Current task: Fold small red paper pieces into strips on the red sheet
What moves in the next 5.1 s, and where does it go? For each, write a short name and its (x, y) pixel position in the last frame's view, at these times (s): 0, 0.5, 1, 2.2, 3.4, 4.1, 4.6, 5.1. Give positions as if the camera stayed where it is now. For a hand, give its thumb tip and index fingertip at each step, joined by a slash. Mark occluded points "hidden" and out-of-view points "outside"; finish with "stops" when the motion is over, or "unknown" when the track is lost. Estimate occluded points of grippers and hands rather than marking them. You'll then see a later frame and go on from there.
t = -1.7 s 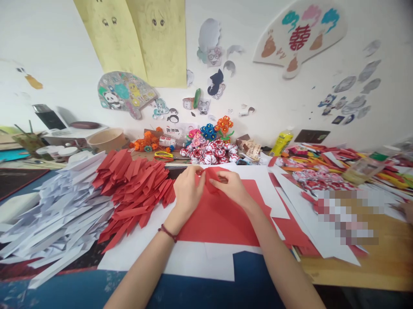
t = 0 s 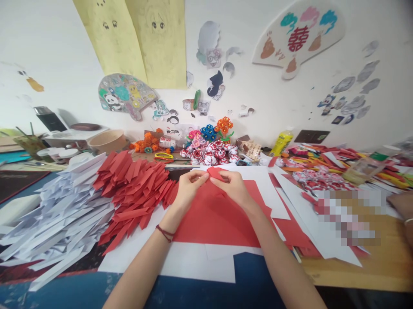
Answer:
small red paper piece: (215, 176) (216, 176) (216, 177) (217, 177) (220, 181) (212, 168) (210, 167) (214, 168)
left hand: (211, 175)/(209, 176) (211, 176)/(209, 178) (210, 175)/(208, 178) (210, 176)/(207, 187) (220, 189)/(212, 193) (214, 181)/(210, 186) (212, 179)/(209, 185) (206, 181)/(211, 179)
right hand: (213, 177)/(228, 185) (213, 177)/(230, 183) (214, 179)/(232, 182) (215, 177)/(233, 182) (226, 167)/(223, 167) (215, 177)/(218, 184) (214, 176)/(215, 182) (218, 176)/(221, 182)

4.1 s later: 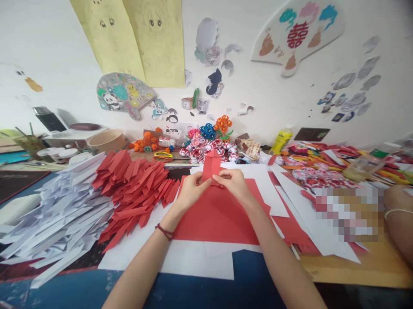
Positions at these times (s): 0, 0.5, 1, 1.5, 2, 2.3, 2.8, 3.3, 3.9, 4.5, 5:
left hand: (213, 179)/(209, 184) (211, 178)/(208, 183) (204, 179)/(210, 177) (206, 176)/(207, 171) (209, 172)/(208, 176) (209, 174)/(207, 178) (210, 174)/(207, 180) (210, 174)/(208, 179) (207, 172)/(208, 179) (210, 175)/(209, 182) (212, 176)/(210, 183)
right hand: (214, 176)/(216, 182) (212, 175)/(213, 180) (216, 174)/(219, 181) (213, 175)/(214, 180) (212, 176)/(213, 180) (211, 178)/(208, 178) (212, 177)/(210, 178) (213, 176)/(212, 176) (213, 176)/(212, 176) (213, 175)/(213, 177) (214, 173)/(215, 178)

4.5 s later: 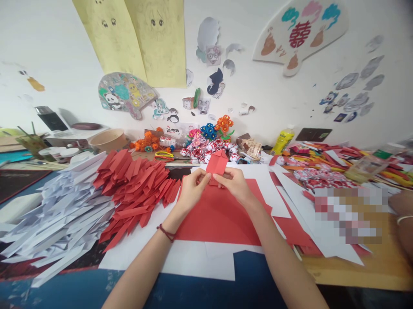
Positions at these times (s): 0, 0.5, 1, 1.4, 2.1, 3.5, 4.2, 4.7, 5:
small red paper piece: (217, 165) (218, 164) (214, 168) (214, 180) (209, 187) (210, 193) stops
left hand: (211, 174)/(209, 182) (213, 176)/(211, 183) (208, 175)/(206, 179) (205, 182)/(202, 185) (201, 190)/(203, 187) (201, 191)/(207, 189) (203, 196)/(204, 197) stops
right hand: (214, 175)/(214, 177) (215, 173)/(216, 178) (215, 172)/(214, 174) (220, 175)/(222, 178) (216, 190)/(217, 187) (219, 192)/(215, 189) (220, 191)/(213, 192) (218, 193)/(216, 195) (219, 193)/(216, 196)

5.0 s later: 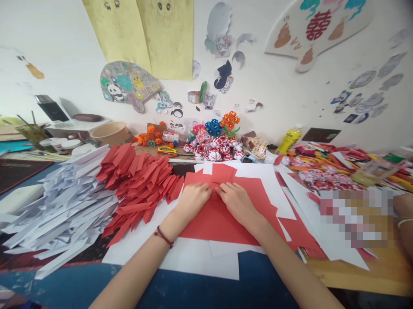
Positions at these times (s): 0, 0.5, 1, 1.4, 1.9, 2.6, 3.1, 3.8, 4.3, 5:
left hand: (209, 195)/(206, 197) (206, 195)/(208, 196) (204, 194)/(210, 190) (204, 195)/(207, 188) (205, 194)/(204, 196) (205, 193)/(204, 196) (207, 192)/(204, 195) (205, 192)/(205, 190) (204, 193)/(211, 198) (205, 194)/(213, 194)
right hand: (224, 192)/(220, 195) (228, 196)/(218, 192) (232, 198)/(217, 188) (228, 197)/(224, 192) (224, 198)/(225, 197) (223, 192)/(224, 195) (223, 192)/(225, 195) (223, 193)/(226, 194) stops

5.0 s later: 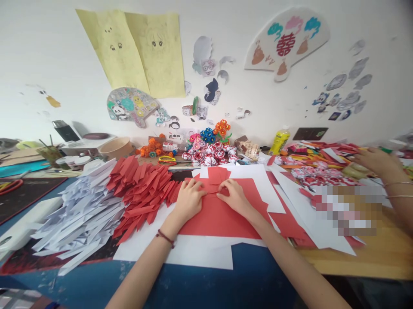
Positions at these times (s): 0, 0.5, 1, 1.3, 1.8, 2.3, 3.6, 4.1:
left hand: (201, 196)/(208, 195) (209, 192)/(206, 193) (206, 194)/(206, 194) (202, 196)/(203, 198) (202, 199)/(202, 201) (205, 195)/(201, 199) (140, 184)/(134, 191) (169, 192)/(168, 193)
right hand: (218, 194)/(220, 192) (216, 191)/(216, 192) (219, 193)/(215, 196) (225, 197)/(215, 200) (216, 198)/(216, 198) (218, 193)/(217, 197) (216, 194)/(212, 199) (216, 196)/(212, 201)

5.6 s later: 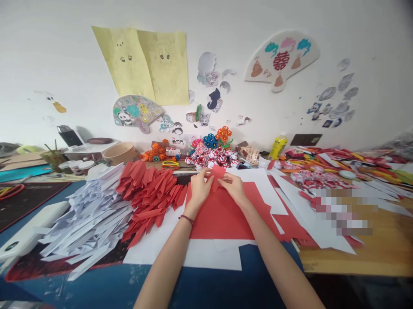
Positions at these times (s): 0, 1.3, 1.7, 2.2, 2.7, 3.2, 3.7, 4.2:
small red paper piece: (217, 174) (224, 174) (222, 183) (217, 185) (218, 187) (219, 188) stops
left hand: (212, 177)/(212, 170) (222, 178)/(222, 178) (222, 178)/(221, 175) (218, 175)/(218, 176) (220, 176)/(219, 178) (218, 175)/(218, 178) (221, 177)/(220, 180) (221, 178)/(219, 184)

